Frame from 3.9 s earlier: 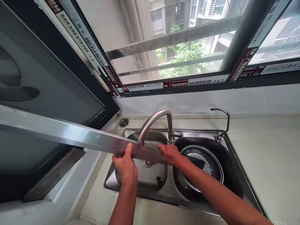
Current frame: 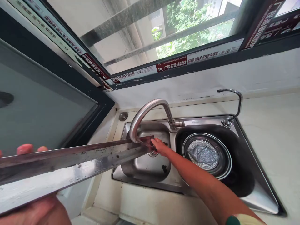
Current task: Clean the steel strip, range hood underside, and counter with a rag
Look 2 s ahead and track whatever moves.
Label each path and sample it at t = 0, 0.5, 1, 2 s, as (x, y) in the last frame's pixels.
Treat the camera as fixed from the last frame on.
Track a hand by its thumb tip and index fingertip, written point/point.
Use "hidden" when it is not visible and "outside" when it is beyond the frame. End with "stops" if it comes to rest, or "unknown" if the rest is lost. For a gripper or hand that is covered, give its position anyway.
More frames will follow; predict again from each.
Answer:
long steel strip (grease tray): (75, 166) (73, 171) (85, 170) (151, 163)
right hand: (149, 139)/(151, 143) (153, 143)/(151, 145) (188, 147)/(185, 145) (232, 176)/(217, 150)

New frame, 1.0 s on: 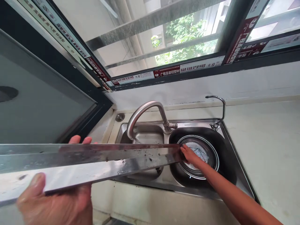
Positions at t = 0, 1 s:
long steel strip (grease tray): (84, 162) (145, 160)
left hand: (43, 172)/(55, 150) (125, 157)/(131, 148)
right hand: (181, 147)/(178, 146) (217, 173)/(205, 149)

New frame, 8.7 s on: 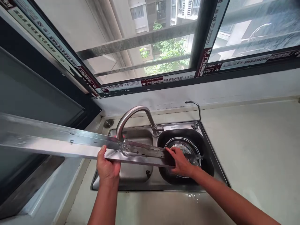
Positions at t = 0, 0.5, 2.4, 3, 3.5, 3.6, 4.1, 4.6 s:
long steel strip (grease tray): (94, 147) (84, 158) outside outside outside outside (1, 180) (5, 179)
left hand: (107, 145)/(109, 139) (87, 153)/(94, 145) outside outside/(21, 164) (11, 185)/(30, 165) (20, 180)/(35, 163) (36, 172)/(54, 156) (39, 171)/(57, 156)
right hand: (170, 169)/(165, 148) (168, 150)/(168, 154) (138, 147)/(138, 148) (134, 150)/(122, 146) (130, 151)/(123, 146) (130, 150)/(123, 146) (129, 155)/(123, 152) (133, 152)/(124, 150)

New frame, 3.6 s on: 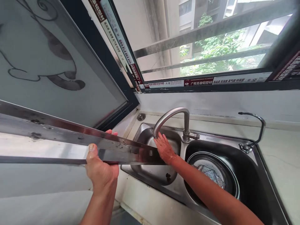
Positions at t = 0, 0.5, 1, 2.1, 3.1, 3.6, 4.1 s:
long steel strip (grease tray): (75, 141) (82, 138) (84, 138) (65, 156) (177, 84) hidden hidden
left hand: (94, 143)/(101, 134) (102, 141)/(111, 133) (104, 141)/(113, 133) (85, 151)/(94, 143) (192, 161)/(169, 123) unknown
right hand: (159, 146)/(153, 140) (157, 150)/(152, 145) (161, 149)/(153, 144) (208, 167)/(205, 161) unknown

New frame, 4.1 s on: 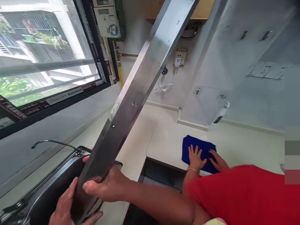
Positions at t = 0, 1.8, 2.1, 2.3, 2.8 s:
long steel strip (grease tray): (129, 106) hidden hidden hidden outside

